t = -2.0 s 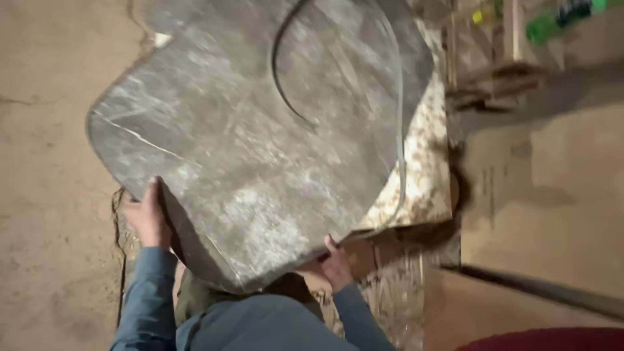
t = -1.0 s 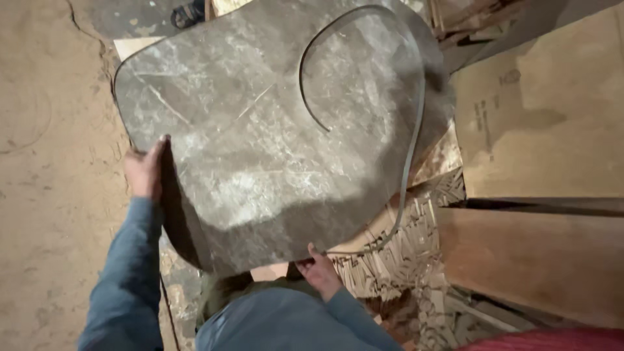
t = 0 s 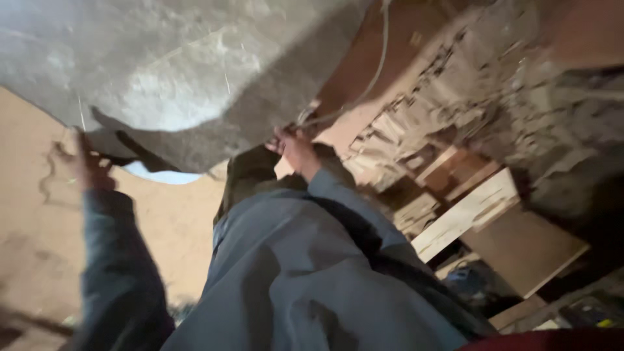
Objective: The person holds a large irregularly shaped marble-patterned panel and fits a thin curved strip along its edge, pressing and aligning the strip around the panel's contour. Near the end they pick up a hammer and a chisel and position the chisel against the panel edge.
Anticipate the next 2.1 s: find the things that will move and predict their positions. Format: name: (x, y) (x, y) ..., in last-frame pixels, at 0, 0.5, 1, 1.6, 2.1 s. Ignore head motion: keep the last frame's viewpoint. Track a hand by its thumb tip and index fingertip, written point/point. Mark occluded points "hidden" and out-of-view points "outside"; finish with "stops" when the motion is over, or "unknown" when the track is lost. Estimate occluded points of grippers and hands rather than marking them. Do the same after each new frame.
grey marble-patterned panel: (180, 54) (170, 73) (145, 63) (153, 78) (147, 89)
thin curved edge strip: (380, 63) (359, 105) (348, 115) (336, 150) (330, 147)
left hand: (69, 120)/(46, 132) (124, 160)/(144, 159) (108, 176)/(106, 172) (74, 173)/(86, 176) (55, 174)/(74, 169)
right hand: (270, 117)/(278, 120) (276, 128)/(284, 130) (246, 150)/(252, 156) (235, 175)/(241, 176) (228, 181)/(233, 177)

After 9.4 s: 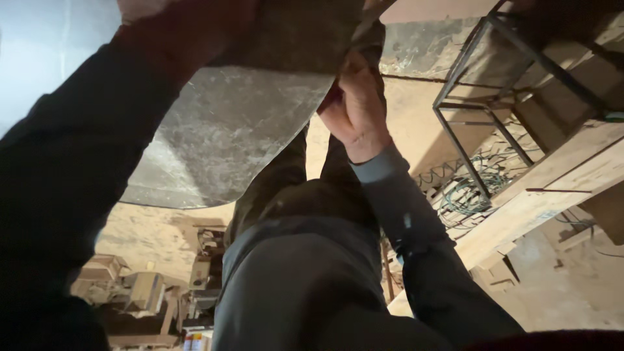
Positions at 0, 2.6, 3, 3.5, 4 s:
thin curved edge strip: (371, 18) outside outside outside outside
left hand: (246, 12)/(248, 13) outside outside outside outside
right hand: (337, 68)/(327, 48) outside outside outside outside

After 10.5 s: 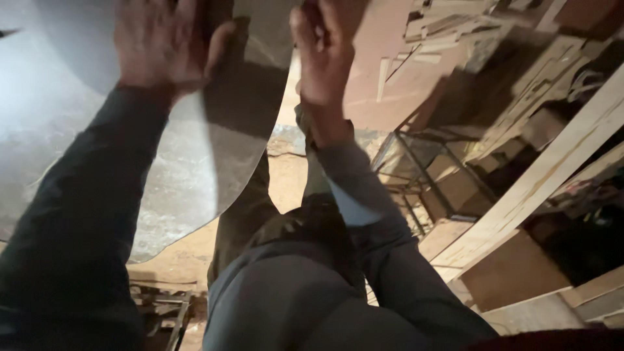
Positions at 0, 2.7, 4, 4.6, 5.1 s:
left hand: (216, 37)/outside outside (352, 49)/(343, 28) outside outside
right hand: (299, 19)/outside (317, 9)/outside outside outside outside

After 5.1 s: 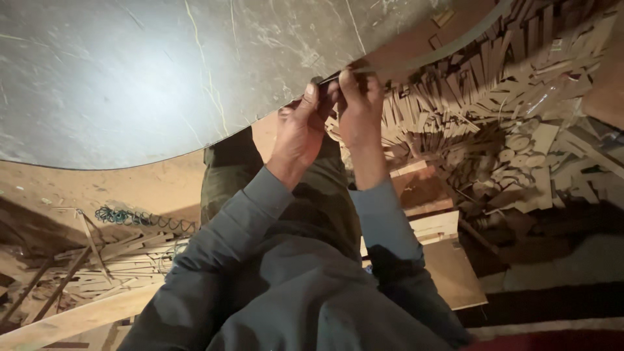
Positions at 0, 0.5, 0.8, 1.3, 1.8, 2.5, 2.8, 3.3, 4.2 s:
thin curved edge strip: (429, 57) (428, 56) (371, 56) (315, 64) (292, 70) (285, 70) (297, 65) (261, 74) (310, 71)
left hand: (309, 88)/(321, 82) (312, 87)/(324, 81) (308, 89)/(324, 89) (294, 82)/(301, 71) (289, 67)/(304, 58) (278, 63)/(318, 47) (288, 51)/(324, 42) (282, 42)/(318, 31) (298, 67)/(332, 52)
right hand: (345, 74)/(346, 74) (348, 67)/(347, 75) (341, 65)/(339, 70) (298, 80)/(295, 79) (324, 64)/(306, 60) (289, 81)/(284, 79) (320, 62)/(329, 42) (245, 97)/(241, 86) (281, 95)/(273, 78)

